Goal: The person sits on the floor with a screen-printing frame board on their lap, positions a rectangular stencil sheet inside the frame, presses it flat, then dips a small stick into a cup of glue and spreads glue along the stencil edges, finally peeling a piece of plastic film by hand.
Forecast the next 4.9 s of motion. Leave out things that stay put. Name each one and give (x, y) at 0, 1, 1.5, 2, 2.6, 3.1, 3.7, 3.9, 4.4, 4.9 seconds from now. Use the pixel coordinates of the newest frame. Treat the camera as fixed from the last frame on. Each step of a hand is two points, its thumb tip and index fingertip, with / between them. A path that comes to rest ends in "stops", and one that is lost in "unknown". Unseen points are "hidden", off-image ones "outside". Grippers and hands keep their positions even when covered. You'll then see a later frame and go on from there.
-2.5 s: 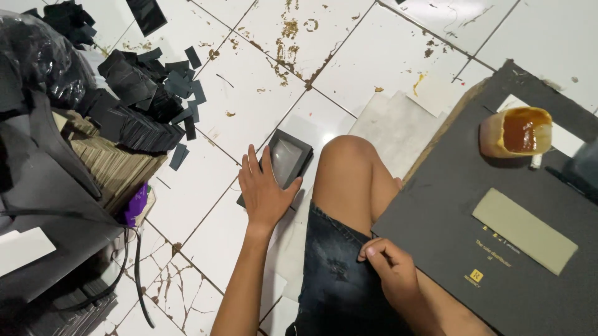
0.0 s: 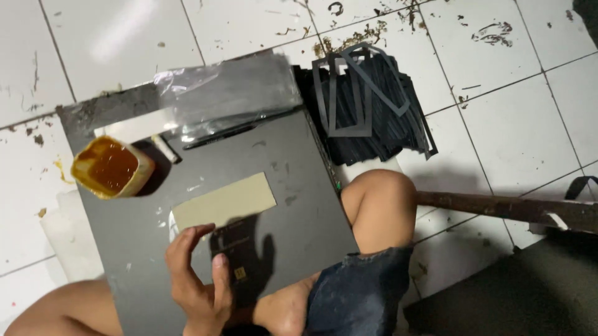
dark rectangular paper frame stencil: (376, 80) (452, 65) (251, 233) (256, 240) (248, 236) (246, 229) (237, 207) (235, 208) (239, 207) (240, 205)
left hand: (221, 257)/(197, 233) (258, 260)/(262, 248) (201, 296)/(185, 277) (221, 286)/(204, 265) (212, 281)/(193, 259) (191, 244)/(186, 244) (193, 224)/(177, 214) (206, 239)/(183, 228) (207, 241)/(181, 227) (206, 240)/(186, 226)
right hand: (370, 309)/(364, 325) (427, 145)/(433, 131) (318, 234)/(302, 229) (321, 230)/(318, 218) (304, 225)/(304, 199) (303, 219)/(301, 199) (295, 200)/(292, 190) (295, 204)/(288, 197) (297, 203)/(296, 193) (299, 205)/(295, 189)

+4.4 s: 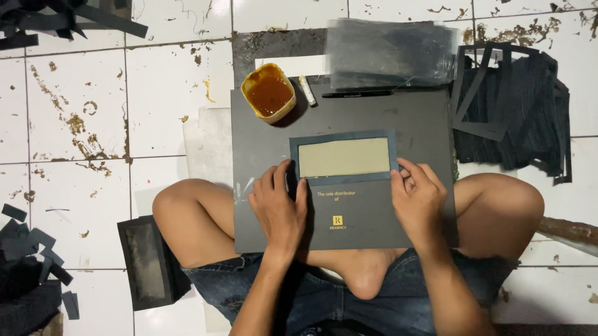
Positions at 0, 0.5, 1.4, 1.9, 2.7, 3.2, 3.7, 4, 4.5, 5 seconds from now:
left hand: (305, 180)/(289, 160) (304, 179)/(293, 160) (301, 179)/(298, 163) (297, 180)/(299, 161) (296, 140)/(291, 130) (292, 134)/(288, 134) (289, 131)/(286, 133) (290, 129)/(284, 134) (290, 133)/(284, 129) (294, 157)/(298, 140)
right hand: (395, 173)/(397, 161) (396, 175)/(399, 158) (398, 175)/(397, 158) (390, 160)/(389, 138) (328, 162)/(321, 142) (324, 163)/(315, 137) (326, 162)/(317, 131) (327, 163)/(319, 132) (327, 165)/(323, 133) (327, 170)/(325, 144)

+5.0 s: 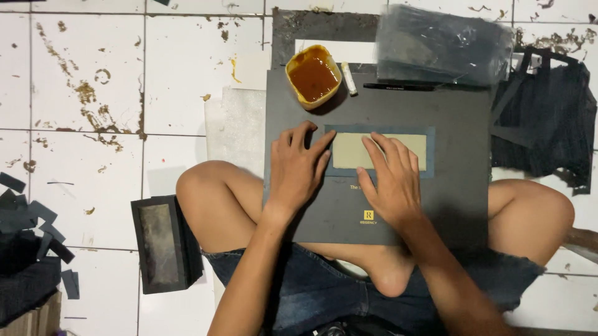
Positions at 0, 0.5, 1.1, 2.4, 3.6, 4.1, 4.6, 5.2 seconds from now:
left hand: (328, 152)/(336, 135) (325, 153)/(333, 133) (327, 158)/(332, 133) (330, 162)/(333, 137) (337, 167)/(338, 140) (333, 166)/(338, 140) (327, 160)/(331, 133) (323, 159)/(328, 132)
right hand: (359, 168)/(361, 141) (335, 178)/(334, 171) (343, 179)/(331, 170) (347, 190)/(340, 173) (406, 201)/(414, 178) (398, 196)/(402, 174) (386, 191)/(395, 167) (348, 155)/(354, 132)

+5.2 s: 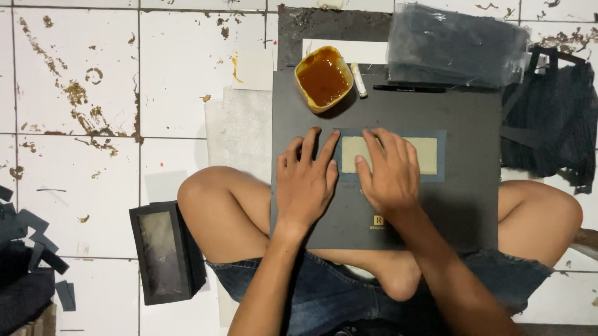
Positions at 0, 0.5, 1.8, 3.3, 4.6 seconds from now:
small white glue applicator stick: (359, 80) (359, 80) (358, 86) (335, 81) (457, 136)
left hand: (334, 161)/(339, 132) (337, 160)/(344, 133) (329, 159)/(331, 136) (328, 157)/(324, 136) (328, 159)/(323, 136)
right hand: (358, 155)/(364, 132) (431, 151)/(436, 136) (357, 101)/(368, 91) (338, 77)/(334, 72) (475, 144)/(473, 133)

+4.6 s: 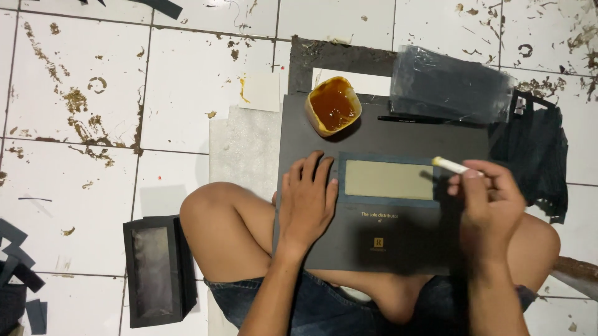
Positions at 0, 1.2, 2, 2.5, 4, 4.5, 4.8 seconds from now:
small white glue applicator stick: (451, 166) (427, 175) (440, 176) (431, 172) (436, 176) (435, 174) (463, 178)
left hand: (334, 180)/(330, 158) (339, 182)/(348, 165) (339, 182)/(349, 165) (336, 186)/(344, 164) (331, 185)/(336, 164) stops
right hand: (468, 175)/(466, 165) (423, 177)/(426, 172) (438, 179)/(441, 176) (431, 180)/(433, 175) (432, 183)/(435, 177) (435, 184)/(437, 177) (466, 186)/(469, 179)

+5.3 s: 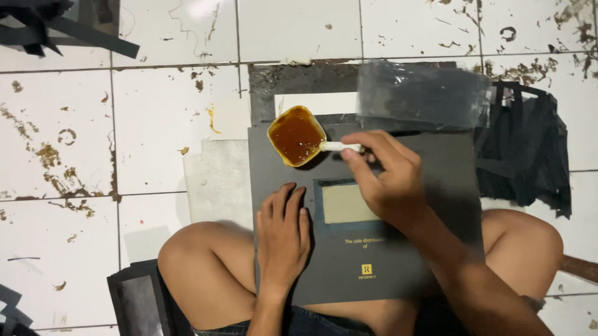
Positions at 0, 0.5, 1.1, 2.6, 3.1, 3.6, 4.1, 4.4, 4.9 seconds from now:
small white glue applicator stick: (340, 147) (316, 138) (444, 182) (433, 191) (429, 201) (424, 209) (424, 203) (425, 209) (432, 222)
right hand: (350, 155)/(346, 143) (320, 135)/(319, 131) (465, 177)/(451, 175) (436, 187)/(432, 187) (431, 197)/(432, 198) (426, 211)/(426, 209) (425, 204)/(426, 203) (425, 208)/(427, 208) (440, 220)/(441, 216)

